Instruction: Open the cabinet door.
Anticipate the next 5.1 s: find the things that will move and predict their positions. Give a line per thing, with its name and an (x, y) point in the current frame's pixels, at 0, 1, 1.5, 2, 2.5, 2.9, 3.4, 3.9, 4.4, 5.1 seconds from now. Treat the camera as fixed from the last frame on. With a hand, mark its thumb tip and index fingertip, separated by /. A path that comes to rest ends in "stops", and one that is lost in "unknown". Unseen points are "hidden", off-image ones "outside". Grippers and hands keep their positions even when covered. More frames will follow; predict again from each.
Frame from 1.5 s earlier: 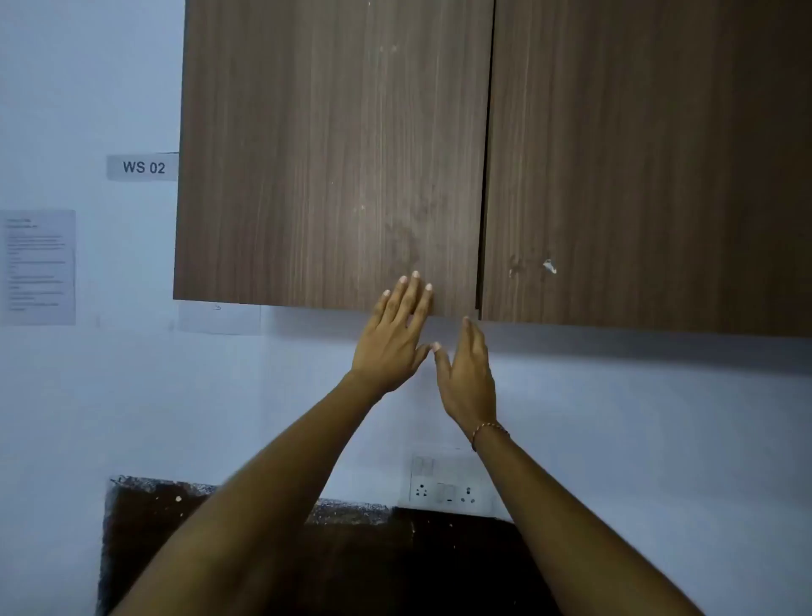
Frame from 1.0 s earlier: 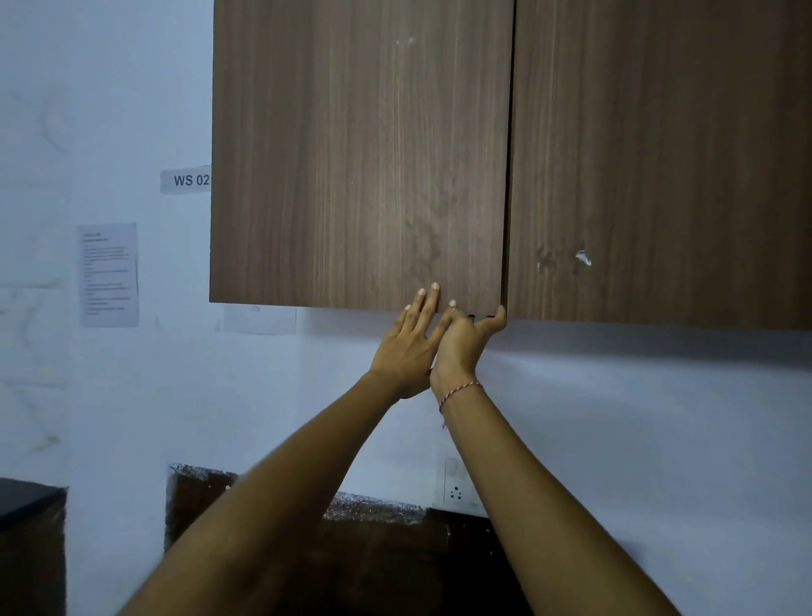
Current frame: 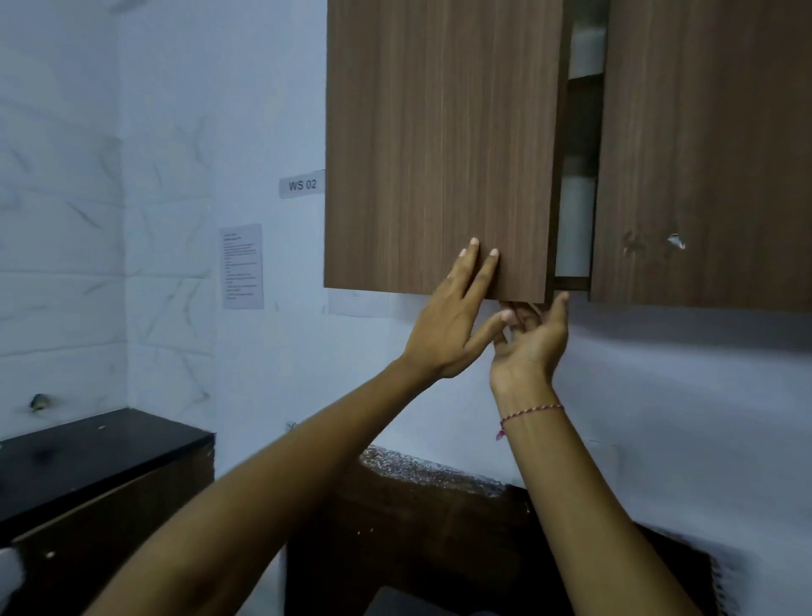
brown wooden cabinet door with white inside: (441, 142) (118, 73) (24, 102) (242, 277) stops
brown wooden cabinet door with white inside: (708, 152) (708, 152) (708, 152) (708, 152) (708, 152) outside outside hidden hidden hidden
left hand: (513, 307)/(492, 248) (94, 99)/(66, 35) (6, 124)/outside (198, 158)/(159, 91) (536, 247)/(517, 219) (608, 259)/(614, 251) (688, 210)/(743, 211) outside unknown
right hand: (558, 288)/(531, 282) (100, 230)/(142, 174) (26, 253)/(67, 194) (189, 263)/(221, 210) (568, 289)/(603, 231) (591, 302)/(646, 243) (660, 290)/(709, 205) outside unknown

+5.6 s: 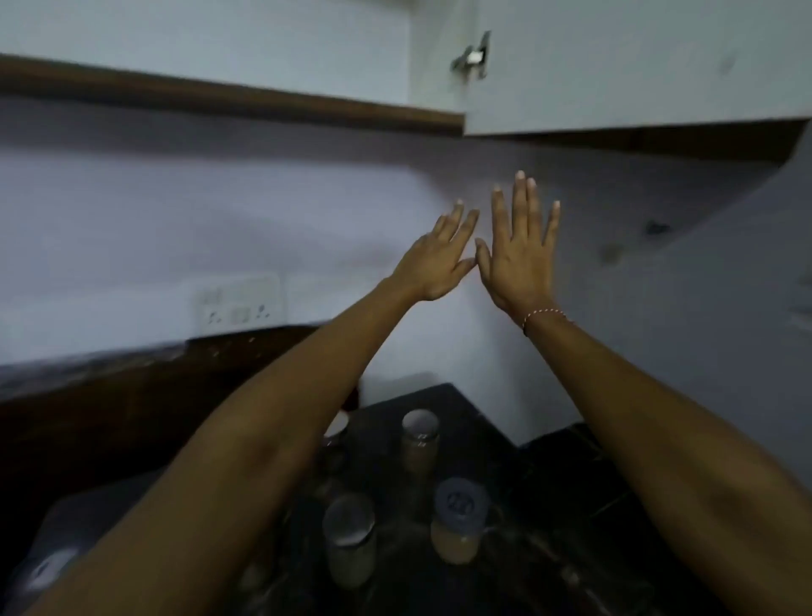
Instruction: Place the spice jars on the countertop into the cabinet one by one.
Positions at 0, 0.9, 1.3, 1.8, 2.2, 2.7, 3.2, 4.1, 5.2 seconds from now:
steel-lidded glass jar of cloves: (350, 540) outside (270, 593) (236, 361) (182, 239) outside outside outside hidden
left hand: (478, 255)/(472, 208) outside (232, 547)/(256, 549) (235, 330)/(255, 327) (131, 197)/(170, 196) outside outside outside outside
right hand: (478, 237)/(501, 187) outside (254, 599)/(288, 508) (264, 321)/(238, 324) (172, 232)/(202, 204) outside outside outside outside

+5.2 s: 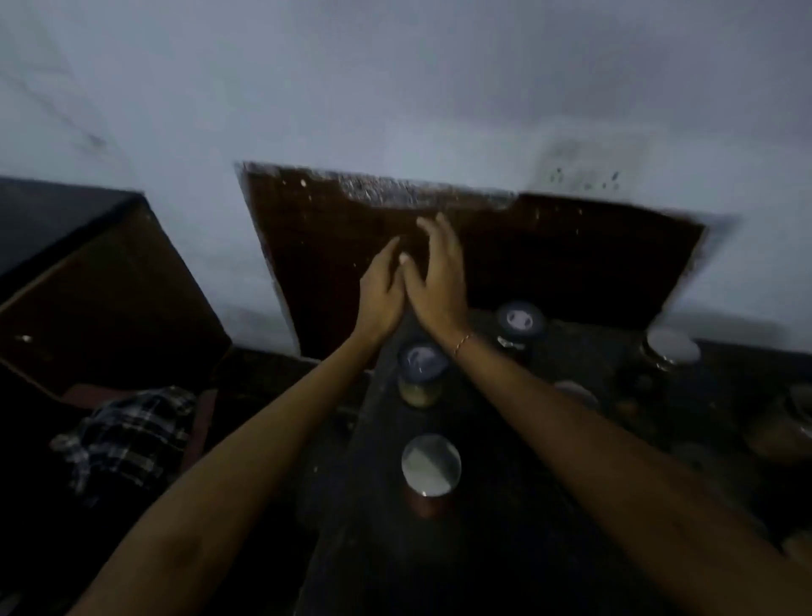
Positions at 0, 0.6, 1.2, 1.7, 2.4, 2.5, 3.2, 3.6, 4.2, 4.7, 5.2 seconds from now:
steel-lidded glass jar of red chilli powder: (430, 475) (438, 469) (594, 351) (655, 261) (653, 115) (646, 77) outside outside outside outside outside
left hand: (400, 264)/(396, 239) (425, 434)/(442, 433) (623, 407)/(581, 316) (694, 269)/(656, 233) (606, 109)/(611, 91) (599, 61)/(606, 40) outside outside outside outside (668, 29)/outside
right hand: (403, 253)/(417, 219) (422, 493)/(453, 421) (579, 335)/(631, 307) (704, 263)/(668, 236) (719, 104)/(711, 61) (710, 61)/(717, 9) outside outside outside outside outside

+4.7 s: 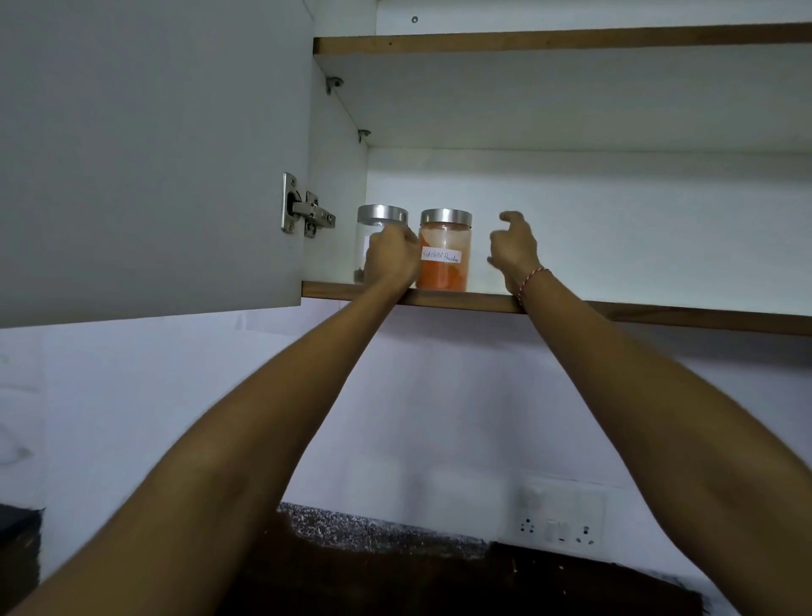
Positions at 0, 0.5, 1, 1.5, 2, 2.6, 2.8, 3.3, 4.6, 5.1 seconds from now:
grey-lidded jar of coriander powder: hidden hidden hidden outside outside outside outside outside (528, 240) (517, 256)
left hand: (406, 239)/(414, 240) (619, 521)/(610, 459) outside outside outside outside outside (792, 599)/(769, 550) (508, 234)/(490, 224) (486, 262)/(495, 258)
right hand: (500, 239)/(503, 216) (676, 459)/(676, 426) outside unknown

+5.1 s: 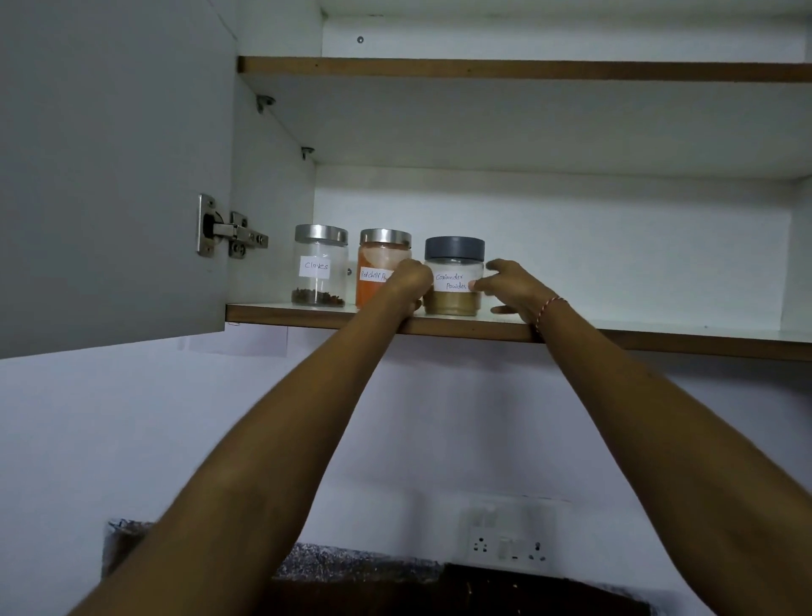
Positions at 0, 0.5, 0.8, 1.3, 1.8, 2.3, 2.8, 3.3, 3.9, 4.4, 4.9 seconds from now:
steel-lidded glass jar of cinnamon: outside outside outside outside outside outside outside outside (544, 252) (517, 276) (533, 278)
left hand: (423, 284)/(433, 279) (483, 480)/(459, 431) outside outside outside outside outside (577, 607)/(572, 578) (529, 218)/(514, 224) (504, 265)/(493, 267) (516, 272)/(519, 256)
right hand: (471, 285)/(481, 267) (504, 450)/(513, 411) outside outside outside outside outside outside/(641, 574) (570, 243)/(563, 227) (536, 273)/(530, 258) (564, 259)/(562, 227)

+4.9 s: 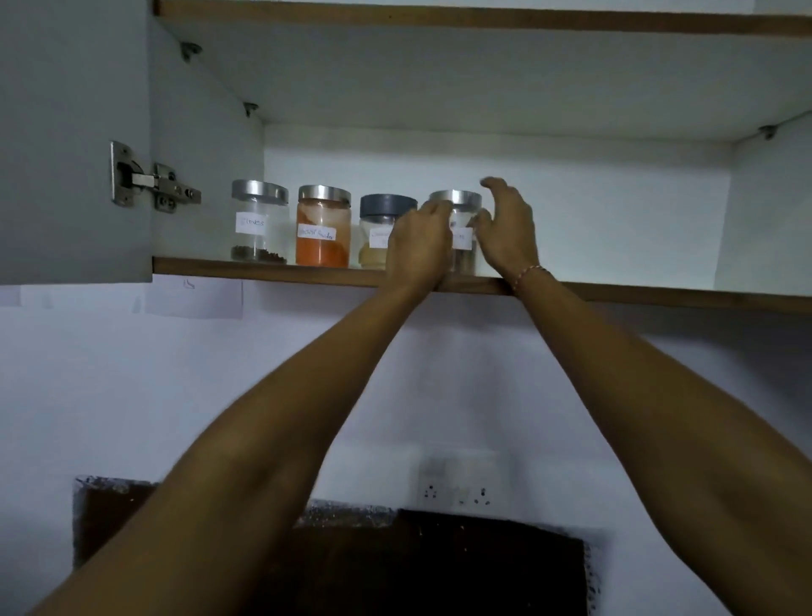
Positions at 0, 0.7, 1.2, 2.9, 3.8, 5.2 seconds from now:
steel-lidded glass jar of fennel: outside outside outside outside (693, 314) (552, 239)
left hand: (439, 224)/(444, 209) outside outside outside (675, 311)/(612, 258) (522, 191)/(545, 229)
right hand: (487, 212)/(487, 180) outside outside outside (684, 341)/(679, 255) (600, 246)/(615, 202)

